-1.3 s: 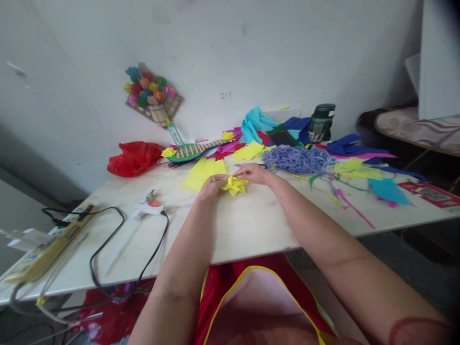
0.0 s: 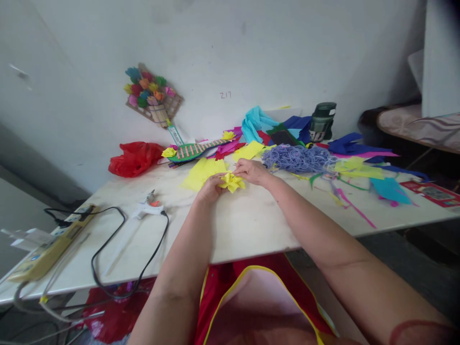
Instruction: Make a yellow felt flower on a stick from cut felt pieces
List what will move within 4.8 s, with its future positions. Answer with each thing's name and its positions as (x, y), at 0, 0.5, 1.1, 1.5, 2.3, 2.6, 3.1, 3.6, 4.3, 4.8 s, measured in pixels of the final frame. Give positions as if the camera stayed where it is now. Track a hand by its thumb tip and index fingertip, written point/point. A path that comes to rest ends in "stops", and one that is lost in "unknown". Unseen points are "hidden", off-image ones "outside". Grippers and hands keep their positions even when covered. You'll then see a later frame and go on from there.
thin wooden stick: (237, 172) (238, 172) (239, 171) (241, 168) (245, 166) (248, 153) (244, 158) (239, 163) (234, 165) (234, 167)
left hand: (225, 181)/(228, 174) (227, 180)/(229, 175) (229, 179)/(228, 174) (228, 176)/(226, 173) (224, 174)/(219, 171) (225, 174)/(221, 170) (231, 181)/(230, 169) (230, 174)/(229, 168) (234, 177)/(229, 179) (231, 178)/(230, 177)
right hand: (236, 174)/(232, 175) (236, 173)/(231, 174) (237, 173)/(230, 170) (238, 171)/(235, 171) (244, 168)/(245, 169) (243, 163)/(247, 166) (240, 166)/(248, 171) (241, 169)/(246, 173) (235, 172)/(242, 178) (235, 172)/(238, 177)

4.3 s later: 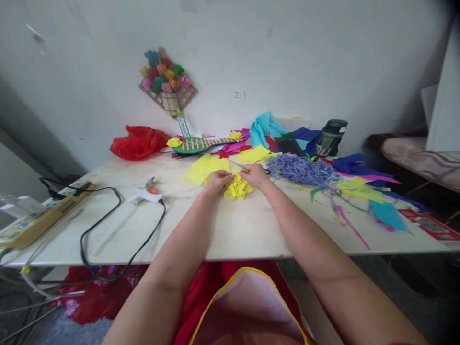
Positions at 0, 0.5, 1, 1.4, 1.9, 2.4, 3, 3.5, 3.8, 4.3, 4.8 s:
right hand: (239, 173)/(245, 179) (238, 173)/(240, 178) (238, 172)/(241, 178) (238, 172)/(242, 177) (238, 171)/(242, 177) (237, 171)/(240, 177) (237, 171)/(239, 174) (236, 172)/(235, 174) (235, 173)/(235, 174) (235, 171)/(237, 176) (237, 170)/(239, 175)

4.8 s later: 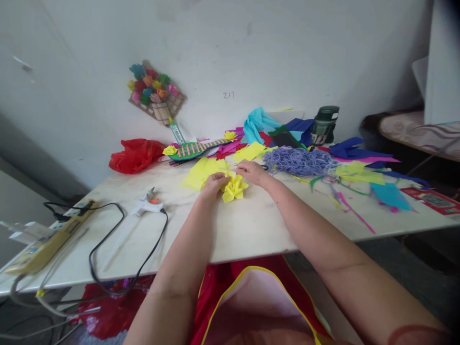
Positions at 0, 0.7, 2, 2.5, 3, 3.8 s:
right hand: (234, 170)/(237, 175) (234, 175)/(230, 174) (234, 176)/(227, 176) (232, 176)/(228, 176) (233, 176)/(229, 178) (233, 176)/(231, 180)

